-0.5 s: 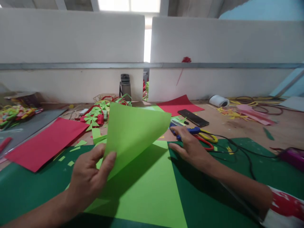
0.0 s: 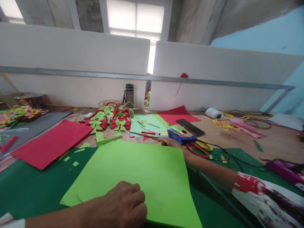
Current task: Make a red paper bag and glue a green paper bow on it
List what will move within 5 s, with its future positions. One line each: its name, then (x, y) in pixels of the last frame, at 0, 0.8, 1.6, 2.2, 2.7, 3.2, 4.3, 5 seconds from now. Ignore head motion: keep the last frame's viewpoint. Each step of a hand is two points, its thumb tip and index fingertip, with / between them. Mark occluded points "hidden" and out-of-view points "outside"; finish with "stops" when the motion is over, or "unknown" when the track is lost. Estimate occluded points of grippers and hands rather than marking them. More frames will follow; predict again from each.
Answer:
light green paper sheet: (138, 177) (131, 175) (128, 167) (125, 164) (127, 164) (133, 184) (129, 180) (126, 178)
light green paper sheet: (150, 147) (154, 119) stops
left hand: (144, 212)/(137, 219) (139, 205)/(136, 216) (132, 199)/(132, 200) (131, 183)/(124, 196) (128, 188)/(122, 201) (121, 222)/(117, 219) (119, 173)/(114, 181) (120, 168)/(126, 165)
right hand: (159, 151)/(156, 143) (176, 123)/(175, 122) (166, 128)/(166, 123) (159, 187)/(159, 196) (162, 185)/(162, 188) (174, 212)/(164, 202) (167, 170)/(160, 159) (163, 189)/(153, 176)

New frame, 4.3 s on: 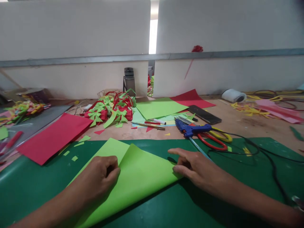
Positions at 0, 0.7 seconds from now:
left hand: (118, 170)/(111, 179) (119, 164)/(127, 159)
right hand: (173, 167)/(166, 153) (168, 189)/(157, 173)

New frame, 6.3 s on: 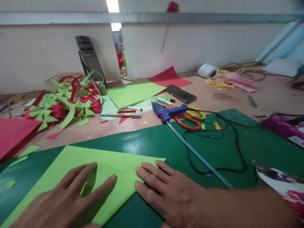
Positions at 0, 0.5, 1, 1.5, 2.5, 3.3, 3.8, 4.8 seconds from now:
light green paper sheet: (93, 181) (95, 176) (85, 184) (61, 197) (68, 191) (77, 194) (74, 195) (73, 200)
right hand: outside/(135, 187) (159, 210)/(143, 184) (165, 207)/(160, 172) (132, 182)/(120, 169) (128, 169)/(119, 154) (164, 189)/(148, 164) (164, 191)/(148, 165) (161, 190)/(148, 163)

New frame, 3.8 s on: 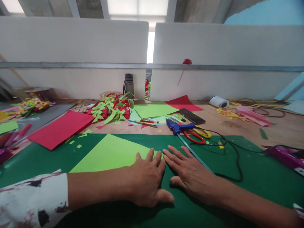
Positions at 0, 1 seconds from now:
left hand: (181, 204)/(169, 160) outside/(91, 206)

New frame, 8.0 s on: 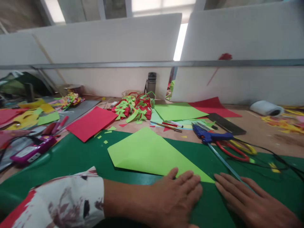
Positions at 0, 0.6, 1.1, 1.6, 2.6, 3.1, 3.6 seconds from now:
light green paper sheet: (152, 155) (150, 155) (150, 155) (149, 154) (145, 154) (170, 159) (177, 143)
left hand: outside/(205, 188) outside/(199, 180) (142, 215)/(143, 171) (115, 186)/(118, 166) (160, 184)/(162, 171) (150, 166)/(161, 157) (135, 133)/(134, 110)
right hand: (242, 204)/(213, 189) (205, 190)/(194, 175) (205, 192)/(196, 176) (207, 189)/(195, 177) (209, 170)/(200, 173) (197, 148)/(184, 150) (194, 136)/(188, 126)

